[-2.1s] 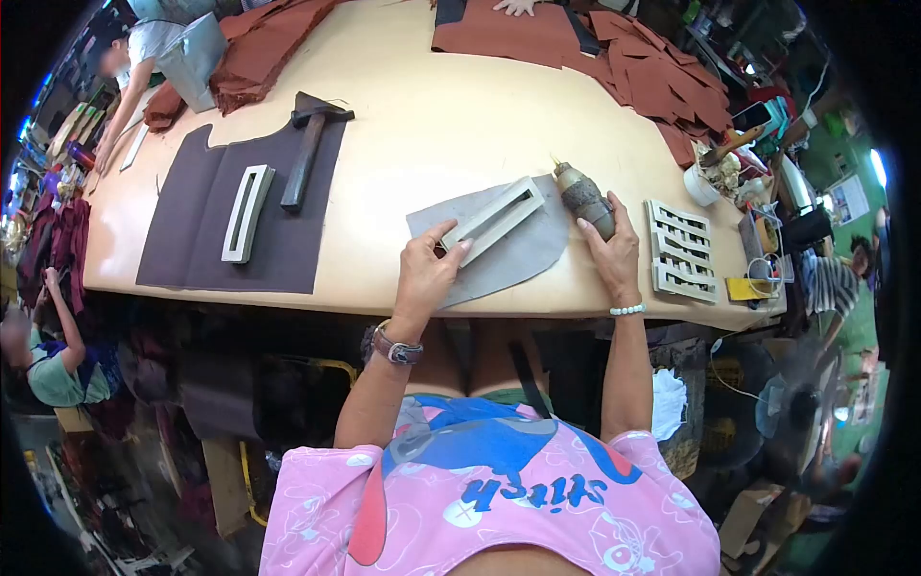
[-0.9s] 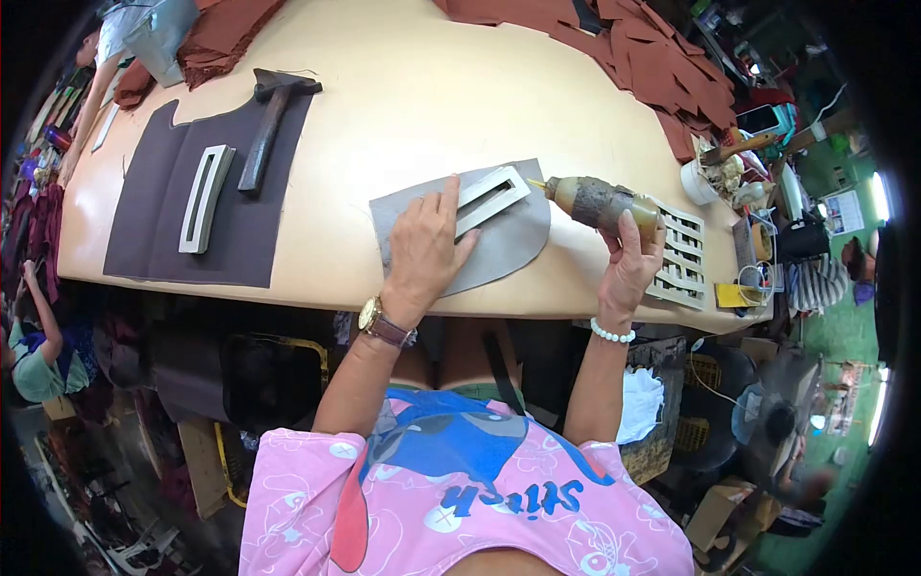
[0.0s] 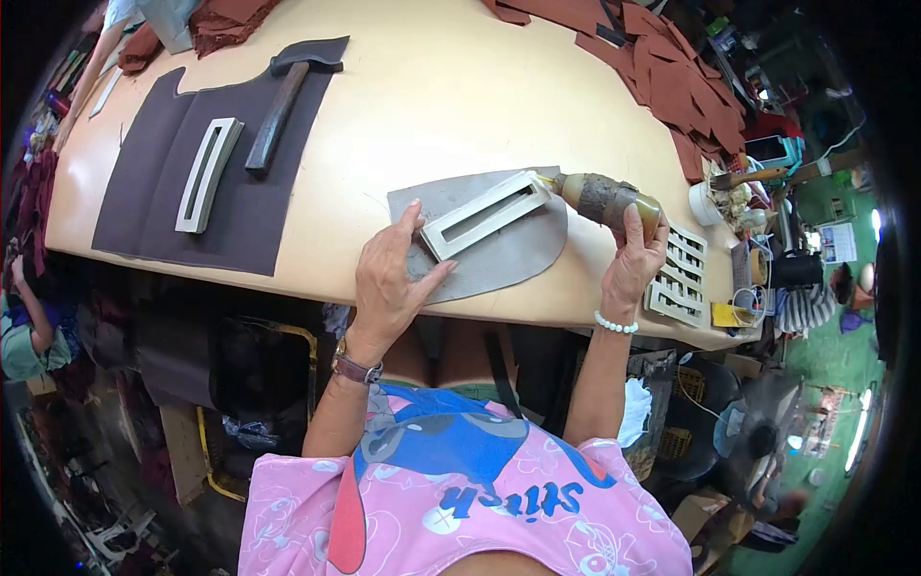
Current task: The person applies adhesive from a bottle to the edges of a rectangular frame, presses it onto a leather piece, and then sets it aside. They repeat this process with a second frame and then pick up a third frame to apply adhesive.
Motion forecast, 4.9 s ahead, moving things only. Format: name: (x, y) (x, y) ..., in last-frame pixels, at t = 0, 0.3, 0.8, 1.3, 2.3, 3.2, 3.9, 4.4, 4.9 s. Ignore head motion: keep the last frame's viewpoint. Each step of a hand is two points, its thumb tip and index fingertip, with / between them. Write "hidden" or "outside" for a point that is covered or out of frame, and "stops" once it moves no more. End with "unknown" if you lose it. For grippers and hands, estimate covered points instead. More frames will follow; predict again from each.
glue bottle with yellow nozzle: (609, 203) (607, 201) (605, 199) (605, 199) (525, 247) (603, 229) (560, 253) (528, 269) (593, 192)
right hand: (630, 208)/(645, 199) (626, 205)/(643, 195) (623, 203)/(642, 192) (623, 202)/(642, 190) (542, 254)/(573, 231) (632, 243)/(639, 239) (585, 264)/(599, 253) (570, 279)/(571, 260) (599, 214)/(612, 217)

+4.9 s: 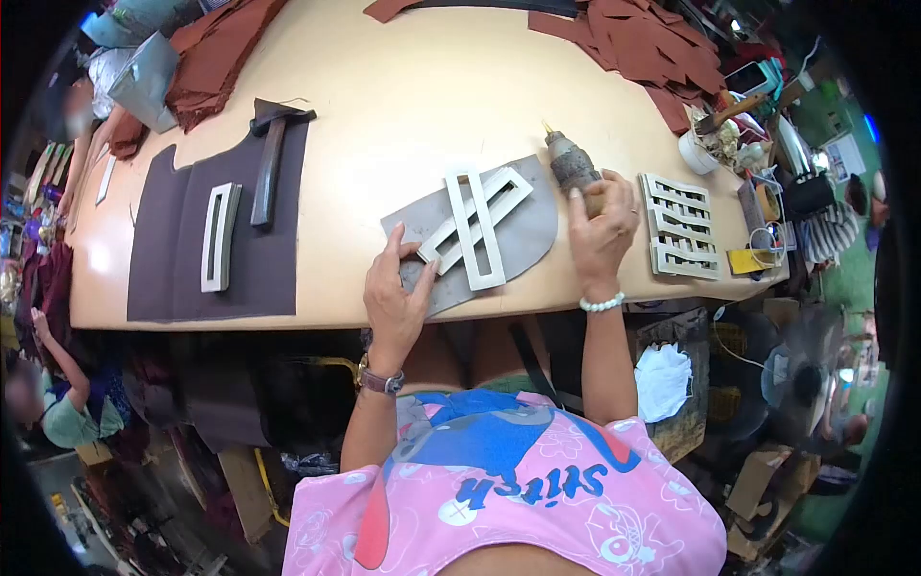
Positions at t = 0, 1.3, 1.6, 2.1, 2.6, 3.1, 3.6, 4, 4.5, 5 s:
glue bottle with yellow nozzle: (574, 170) (578, 177) (578, 177) (578, 177) (578, 177) (578, 175) (605, 182) (583, 190) (586, 185) (585, 181)
cream slotted rectangular frame: (473, 226) (584, 192) (724, 193) (718, 230) (705, 232) stops
right hand: (579, 191)/(592, 190) (661, 168)/(637, 126) (745, 227)/(756, 227) (722, 244)/(740, 256) (709, 247)/(738, 249) (578, 195)/(609, 175) (638, 201)/(635, 181) (614, 194)/(620, 181) (621, 188)/(625, 175) (613, 188)/(623, 174)

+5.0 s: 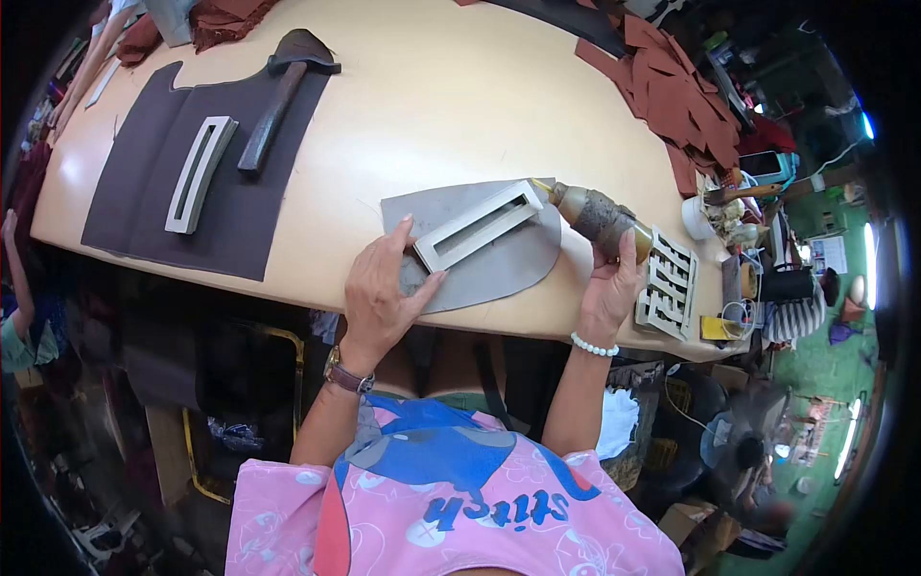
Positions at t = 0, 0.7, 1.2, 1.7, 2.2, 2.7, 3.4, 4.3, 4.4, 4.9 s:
glue bottle with yellow nozzle: (599, 220) (597, 216) (593, 213) (558, 234) (499, 271) (609, 252) (599, 252) (539, 286) (587, 248) (596, 213)
left hand: (434, 274)/(408, 218) (433, 276)/(408, 215) (433, 274)/(410, 213) (434, 275)/(409, 213) (431, 275)/(403, 211) (436, 274)/(407, 213) (432, 275)/(406, 214) (414, 260)/(397, 213) (417, 261)/(398, 212) (421, 263)/(404, 216)
right hand: (628, 235)/(638, 225) (620, 218)/(632, 215) (616, 216)/(625, 212) (582, 236)/(595, 227) (527, 272)/(543, 257) (633, 266)/(640, 253) (611, 261)/(626, 250) (571, 284)/(569, 262) (612, 271)/(602, 248) (578, 227)/(589, 214)

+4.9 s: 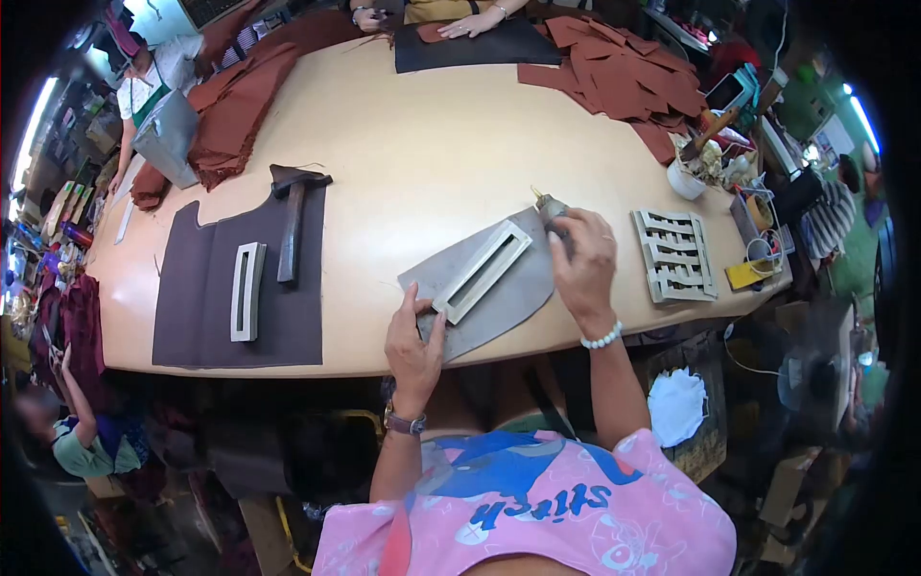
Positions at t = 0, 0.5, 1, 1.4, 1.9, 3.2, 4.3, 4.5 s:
glue bottle with yellow nozzle: (558, 225) (591, 243) (591, 243) (591, 243) (591, 243) (561, 237) (563, 227) (562, 226)
cream slotted rectangular frame: (481, 271) (479, 270) (484, 269) (674, 230) (690, 257) stops
right hand: (555, 241)/(560, 226) (516, 240)/(524, 231) (528, 226)/(528, 224) (701, 279)/(705, 269) (697, 296)/(701, 287) (563, 259)/(594, 227) (584, 222)/(598, 210) (584, 220)/(598, 210)

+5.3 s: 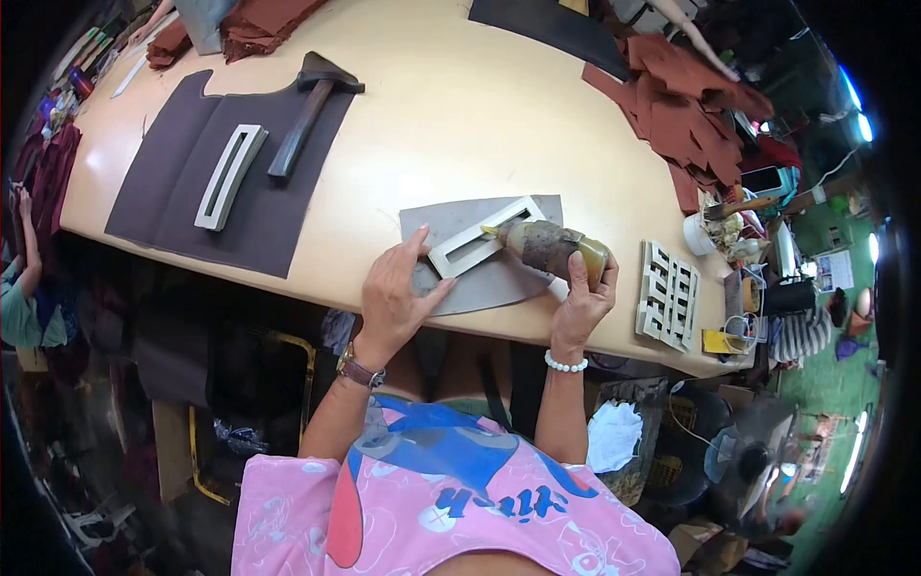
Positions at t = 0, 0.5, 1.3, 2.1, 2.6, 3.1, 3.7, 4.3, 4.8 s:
glue bottle with yellow nozzle: (553, 249) (517, 276) (593, 258) (514, 295) (597, 220) (608, 225) stops
cream slotted rectangular frame: (485, 236) (485, 236) (485, 236) (485, 236) (485, 236) (482, 232) (483, 232) (561, 201) (666, 292)
left hand: (444, 280)/(424, 224) (442, 281)/(421, 222) (447, 283)/(424, 231) (427, 261)/(420, 227) (450, 283)/(426, 225) stops
right hand: (574, 253)/(591, 243) (546, 279)/(559, 263) (618, 263)/(622, 258) (538, 301)/(559, 289) (606, 237)/(617, 243) (528, 214)/(537, 213) (546, 222)/(536, 211) (623, 209)/(617, 202) (675, 339)/(682, 334)

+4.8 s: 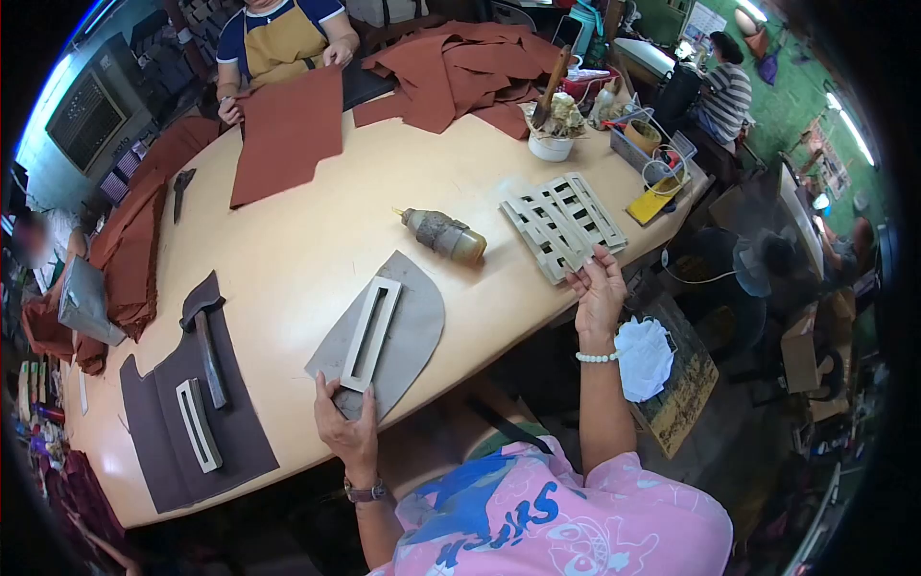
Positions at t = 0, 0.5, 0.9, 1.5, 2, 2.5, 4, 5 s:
glue bottle with yellow nozzle: (445, 235) (445, 235) (445, 235) (438, 236) (426, 264) (431, 253) (427, 259) (442, 280)
right hand: (588, 257)/(593, 246) (576, 259)/(580, 253) (578, 262)/(582, 258) (445, 258)/(463, 221) (460, 247)/(444, 240) (447, 240)/(453, 225) (443, 244)/(451, 233) (470, 266)/(469, 250)

